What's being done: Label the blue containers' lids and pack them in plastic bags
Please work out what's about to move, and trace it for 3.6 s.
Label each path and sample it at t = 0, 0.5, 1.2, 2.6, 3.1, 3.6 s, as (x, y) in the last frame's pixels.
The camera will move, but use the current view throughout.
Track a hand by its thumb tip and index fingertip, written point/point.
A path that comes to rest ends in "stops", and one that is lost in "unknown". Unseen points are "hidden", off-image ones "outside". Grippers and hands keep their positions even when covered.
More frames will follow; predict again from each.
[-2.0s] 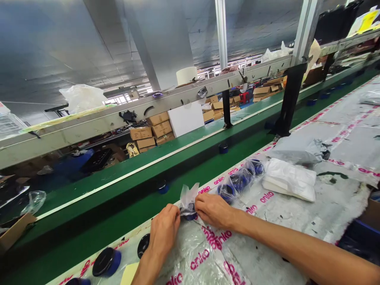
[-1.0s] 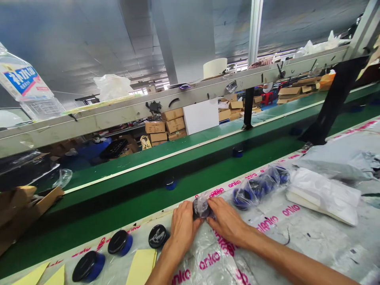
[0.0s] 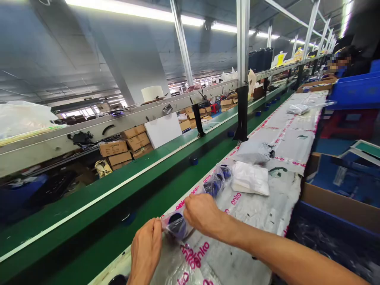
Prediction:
blue container in clear plastic bag: (178, 226) (213, 229) (184, 220) (188, 230) (191, 229) (186, 229)
blue container in clear plastic bag: (203, 204) (203, 203) (199, 199) hidden (212, 226) (205, 222)
left hand: (160, 218)/(161, 235) (217, 244)/(203, 213) (187, 223)/(182, 210) (195, 231)/(190, 223) (189, 245)/(188, 212) (189, 222)/(190, 226)
right hand: (188, 212)/(190, 215) (207, 194)/(203, 192) (198, 207)/(200, 202) (192, 229)/(194, 227) (185, 211)/(189, 215) (193, 230)/(186, 210)

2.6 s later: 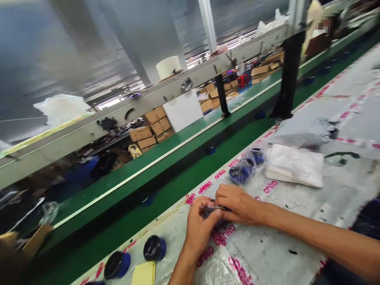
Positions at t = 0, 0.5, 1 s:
blue container in clear plastic bag: hidden (237, 209) (229, 204)
left hand: (220, 212)/(214, 205) (213, 223)/(212, 194) (213, 203)/(214, 207)
right hand: (216, 210)/(218, 208) (208, 192)/(213, 196) (218, 212)/(210, 191)

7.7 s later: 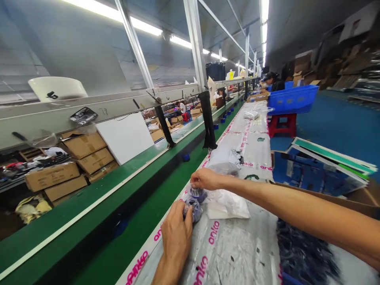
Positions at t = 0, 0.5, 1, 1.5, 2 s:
blue container in clear plastic bag: (192, 210) (194, 209) (181, 222) (174, 221) (175, 218)
blue container in clear plastic bag: (197, 191) (190, 182) (170, 190) (151, 231) (152, 236)
left hand: (188, 208)/(188, 213) (189, 203)/(186, 207) (180, 187)/(170, 178) (162, 226)/(154, 220) (163, 232)/(156, 226)
right hand: (193, 185)/(191, 185) (187, 175)/(186, 176) (180, 174)/(177, 175) (173, 229)/(177, 216) (171, 207)/(177, 207)

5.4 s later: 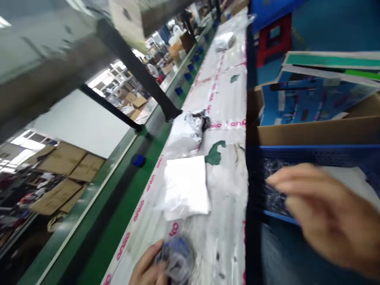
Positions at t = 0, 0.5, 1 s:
right hand: (284, 198)/(273, 186) outside (157, 283)/(160, 275)

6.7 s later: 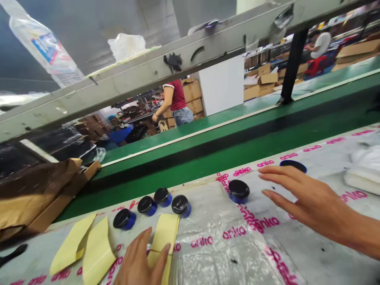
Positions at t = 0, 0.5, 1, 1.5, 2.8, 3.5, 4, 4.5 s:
stack of yellow label sheets: (163, 245) (159, 244) (205, 263) (223, 254) (218, 257) (217, 275) (220, 265) (226, 263)
left hand: (165, 246)/(154, 230) (157, 251)/(144, 226) (203, 270)/(197, 226) (193, 274)/(175, 245) (216, 261)/(208, 243) (209, 267)/(211, 255) (202, 266)/(201, 250) (222, 270)/(220, 241)
right hand: (268, 191)/(259, 177) (220, 238)/(207, 228) (227, 258)/(217, 241) (248, 244)/(238, 229) (223, 260)/(214, 261) outside/(205, 253) (219, 267)/(213, 248) (234, 276)/(230, 261)

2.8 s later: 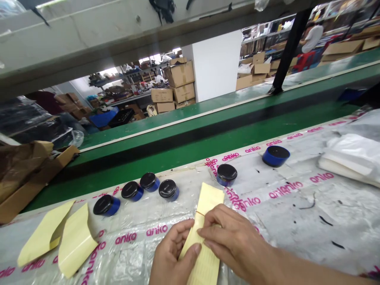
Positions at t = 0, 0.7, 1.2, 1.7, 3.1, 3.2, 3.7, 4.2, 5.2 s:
stack of yellow label sheets: (203, 236) (201, 253) (205, 243) (210, 241) (212, 245) (212, 246) (212, 237) (229, 214) (229, 214)
left hand: (201, 241)/(194, 224) (194, 246)/(196, 235) (187, 246)/(186, 232) (206, 248)/(205, 221) (212, 239)/(213, 228) (210, 240)/(213, 229) (209, 237)/(207, 223) (223, 194)/(217, 175) (230, 180)/(223, 162)
right hand: (208, 239)/(199, 241) (208, 273)/(190, 234) (204, 245)/(199, 229) (217, 252)/(214, 239) (216, 229)/(212, 236) (216, 229)/(212, 236) (227, 216)/(223, 220) (243, 166)/(239, 169) (242, 168)/(241, 170)

